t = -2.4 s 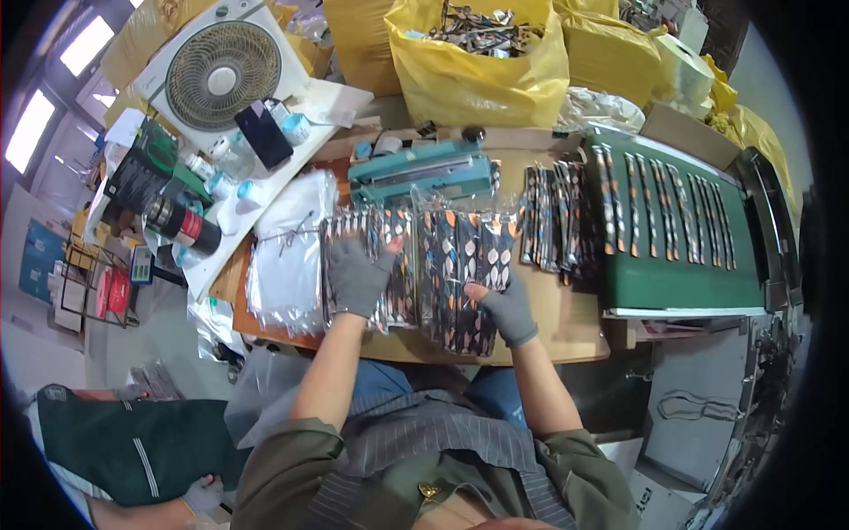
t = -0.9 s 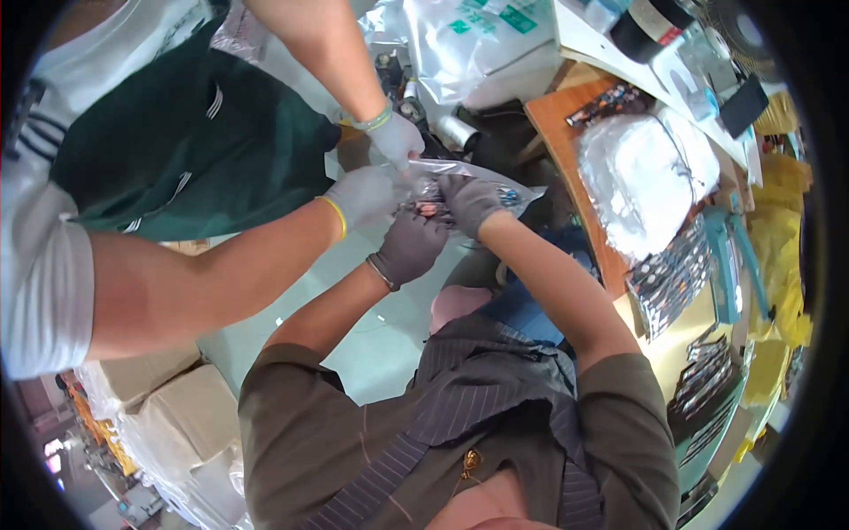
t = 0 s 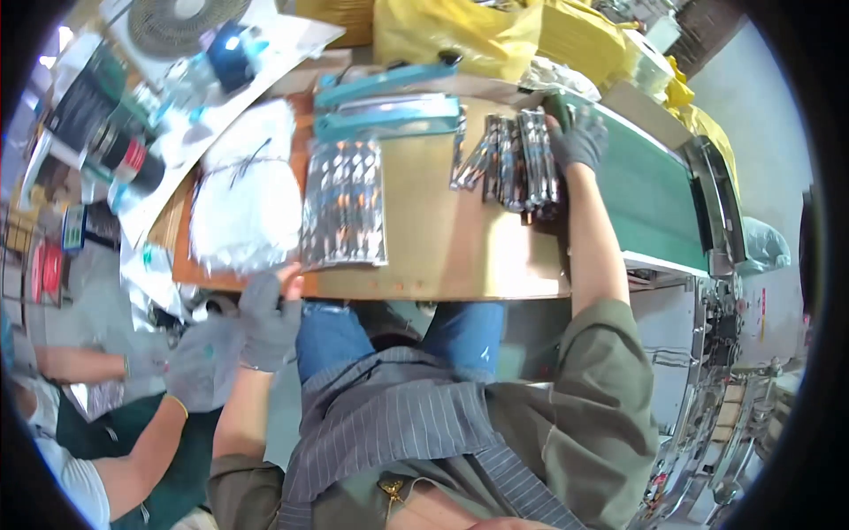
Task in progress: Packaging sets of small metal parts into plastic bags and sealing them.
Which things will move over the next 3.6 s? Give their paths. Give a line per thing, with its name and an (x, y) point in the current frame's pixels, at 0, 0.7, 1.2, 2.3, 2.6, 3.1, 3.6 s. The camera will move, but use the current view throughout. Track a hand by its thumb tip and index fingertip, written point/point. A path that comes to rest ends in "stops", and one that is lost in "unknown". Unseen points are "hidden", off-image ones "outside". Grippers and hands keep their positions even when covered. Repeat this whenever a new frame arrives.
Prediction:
bundle of patterned wrapped sticks: (517, 162) (497, 171) (476, 162) (414, 361) (414, 366) (426, 375) (430, 377)
large translucent plastic sack: (206, 358) (206, 358) (206, 358) (221, 358) (223, 353) (234, 358) (238, 357)
left hand: (298, 278)/(295, 266) (488, 142)/(469, 151) (475, 219)/(447, 146) (198, 330)/(190, 331) (185, 334)/(179, 334) (187, 330)/(179, 329) (190, 320)/(186, 322)
right hand: (547, 122)/(583, 110) (510, 142)/(521, 164) (475, 199)/(490, 129) (399, 276)/(400, 268) (401, 280)/(399, 272) (410, 290)/(416, 280) (412, 294)/(418, 284)

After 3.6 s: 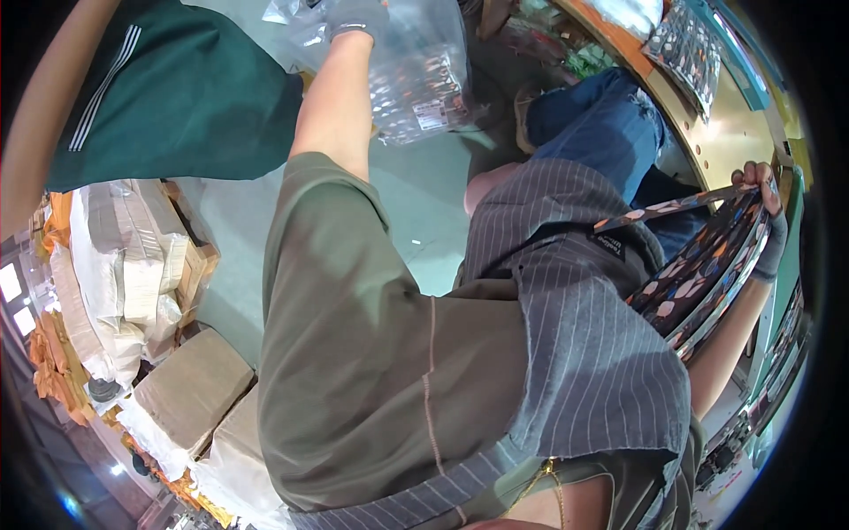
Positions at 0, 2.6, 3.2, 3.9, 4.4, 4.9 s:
bundle of patterned wrapped sticks: (703, 272) (705, 227) (759, 195) (790, 158) (755, 107) (715, 97)
large translucent plastic sack: (405, 77) hidden hidden hidden (430, 12) (430, 12)
teal heat sealer: (743, 60) (743, 60) (743, 60) (743, 60) (743, 60) (733, 41)
small clear plastic bag: hidden (756, 123) (750, 174) (786, 154) (750, 105) (713, 95)
left hand: (381, 2)/(368, 3) (764, 214)/(755, 193) (785, 154)/(784, 151) unknown
right hand: (768, 186)/(759, 182) (772, 196)/(763, 161) (792, 205)/(802, 206) unknown

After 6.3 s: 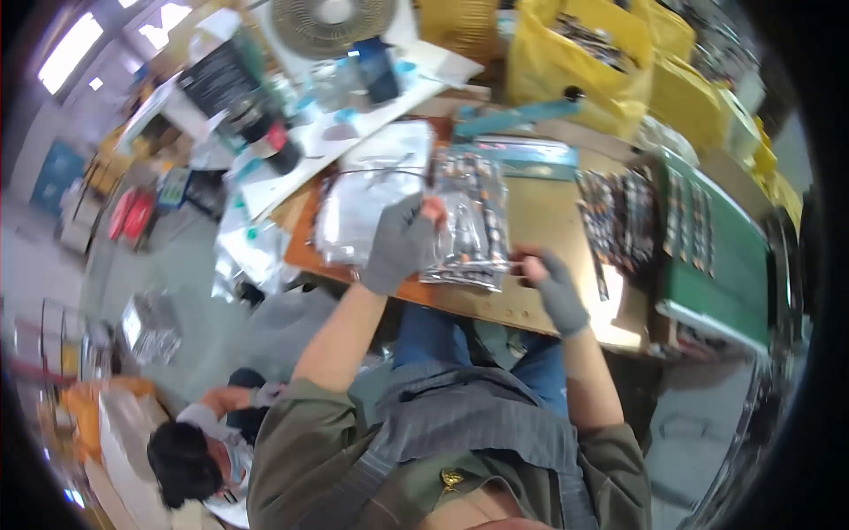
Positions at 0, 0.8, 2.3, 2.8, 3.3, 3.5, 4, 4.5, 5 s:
bundle of patterned wrapped sticks: (617, 219) (601, 217) (530, 349) (513, 347) (575, 277) (606, 224) (615, 249) (594, 245) (527, 209)
teal heat sealer: (517, 139) (517, 139) (517, 139) (517, 139) (517, 139) (517, 139) (517, 139) (517, 139) (501, 133)
small clear plastic bag: (458, 238) (507, 230) hidden (520, 264) (575, 276) (607, 227) (617, 244) (593, 245) (527, 201)
left hand: (438, 207)/(442, 221) (561, 225)/(559, 234) (512, 290)/(518, 286) (496, 316)/(489, 321) (566, 226)/(558, 219) (568, 186)/(555, 193) (589, 189)/(587, 186) (617, 187)/(630, 152) (528, 177)/(523, 183)
right hand: (527, 262)/(518, 256) (618, 197)/(647, 182) (541, 275)/(513, 246) (551, 296)/(527, 287) (623, 257)/(627, 252) (653, 214)/(652, 210) (669, 225)/(670, 226) (636, 205)/(637, 213) (540, 89)/(555, 93)

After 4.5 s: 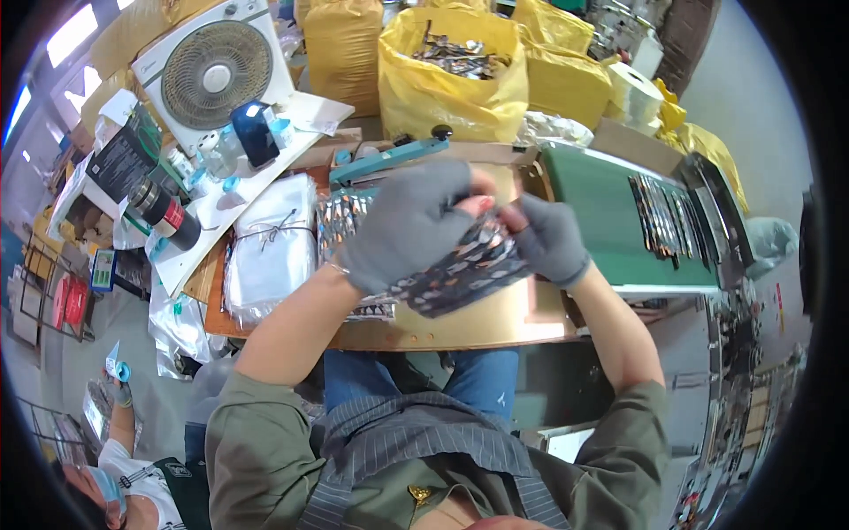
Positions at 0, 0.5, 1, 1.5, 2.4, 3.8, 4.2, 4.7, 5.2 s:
bundle of patterned wrapped sticks: (345, 232) (345, 232) (345, 232) (335, 270) (159, 370) (197, 424) (225, 438) (222, 419) hidden
bundle of patterned wrapped sticks: (464, 265) (419, 236) (421, 236) (338, 257) (160, 365) (201, 425) (227, 437) (224, 419) hidden
large translucent plastic sack: (212, 387) (212, 387) (212, 387) (212, 387) (264, 406) (260, 410) (247, 416) (226, 418) hidden
teal heat sealer: (387, 162) (381, 167) (381, 186) (390, 178) stops
small clear plastic bag: (345, 232) (345, 232) (345, 232) (335, 270) (159, 370) (197, 424) (225, 438) (222, 419) hidden
small clear plastic bag: (464, 265) (418, 231) (421, 236) (338, 257) (160, 365) (201, 425) (227, 437) (224, 419) hidden
left hand: (473, 204)/(481, 166) (414, 207)/(413, 213) (418, 205)/(414, 214) (333, 228)/(321, 227) (208, 400)/(205, 406) (221, 437)/(226, 438) (223, 451)/(225, 456) (209, 446)/(208, 448) (344, 299)/(344, 287)
right hand: (505, 214)/(513, 220) (413, 118)/(430, 118) (435, 151)/(443, 154) (358, 237)/(375, 219) (175, 373)/(168, 342) (222, 428)/(207, 403) (243, 426)/(229, 411) (242, 408)/(224, 385) (556, 198)/(582, 187)

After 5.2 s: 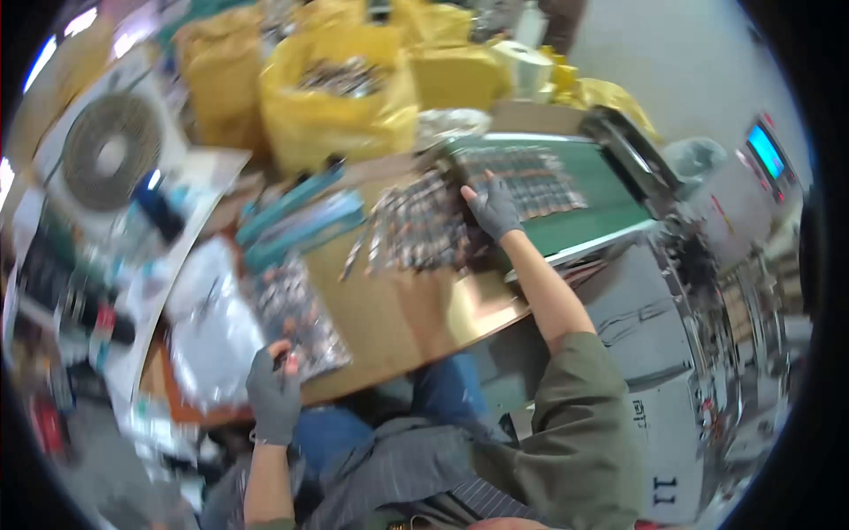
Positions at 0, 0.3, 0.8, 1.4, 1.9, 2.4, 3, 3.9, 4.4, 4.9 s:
bundle of patterned wrapped sticks: (418, 225) (418, 225) (397, 237) (375, 247) (381, 399) (370, 408) (391, 394) (381, 326) (396, 335) (367, 295)
small clear plastic bag: hidden hidden hidden hidden hidden (206, 362) (300, 322) (370, 313) (394, 328) (368, 293)
left hand: (288, 362)/(283, 350) (346, 261)/(329, 252) (378, 227)/(373, 234) (387, 292)/(343, 231) (355, 378)/(360, 357) (189, 327)/(196, 332) (301, 333)/(311, 336) (378, 344)/(371, 351) (426, 400)/(415, 396) (327, 276)/(322, 264)
right hand: (458, 196)/(481, 176) (531, 180)/(551, 188) (407, 208)/(426, 216) (389, 280)/(383, 217) (344, 352)/(323, 354) (322, 355)/(299, 345) (352, 335)/(334, 329) (405, 307)/(396, 313) (439, 331)/(441, 315) (415, 239)/(408, 233)

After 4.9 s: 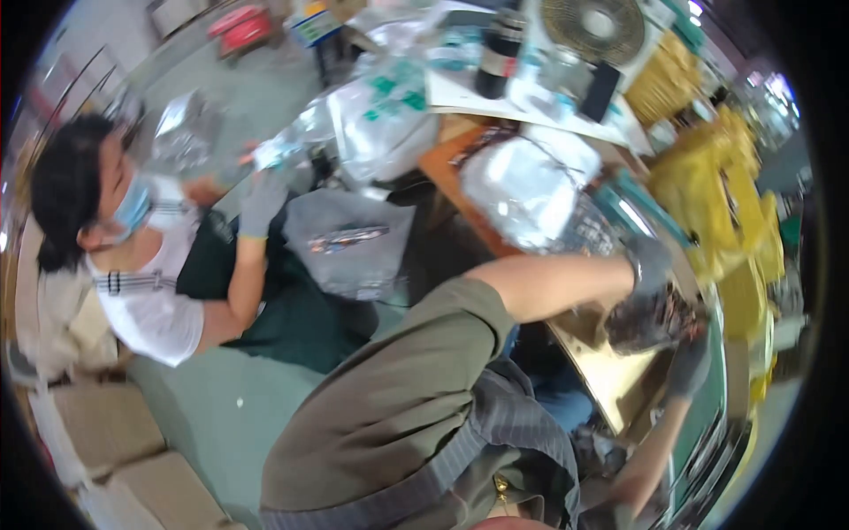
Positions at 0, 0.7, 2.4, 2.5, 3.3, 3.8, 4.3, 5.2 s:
sealed pack of patterned sticks: (584, 236) (584, 236) (579, 260) (572, 259) (371, 147) (319, 230) (329, 315) (341, 296)
bundle of patterned wrapped sticks: (653, 321) (666, 342) (613, 274) (613, 274) (378, 140) (320, 231) (328, 313) (339, 292)
large translucent plastic sack: (348, 242) (348, 242) (348, 242) (348, 242) (345, 252) (332, 264) (361, 292) (370, 279)
small clear plastic bag: (653, 321) (669, 340) (613, 274) (613, 274) (378, 140) (320, 231) (328, 313) (339, 292)
left hand: (656, 284)/(658, 275) (688, 304)/(683, 300) (581, 258)/(572, 221) (575, 254)/(563, 217) (318, 233)/(306, 232) (314, 264)/(313, 271) (319, 332)/(337, 320) (313, 322)/(318, 317)
right hand: (693, 340)/(694, 333) (709, 361)/(711, 363) (673, 247)/(676, 255) (646, 261)/(646, 264) (388, 164)/(391, 134) (343, 249)/(343, 207) (362, 315)/(343, 281) (376, 279)/(359, 256)

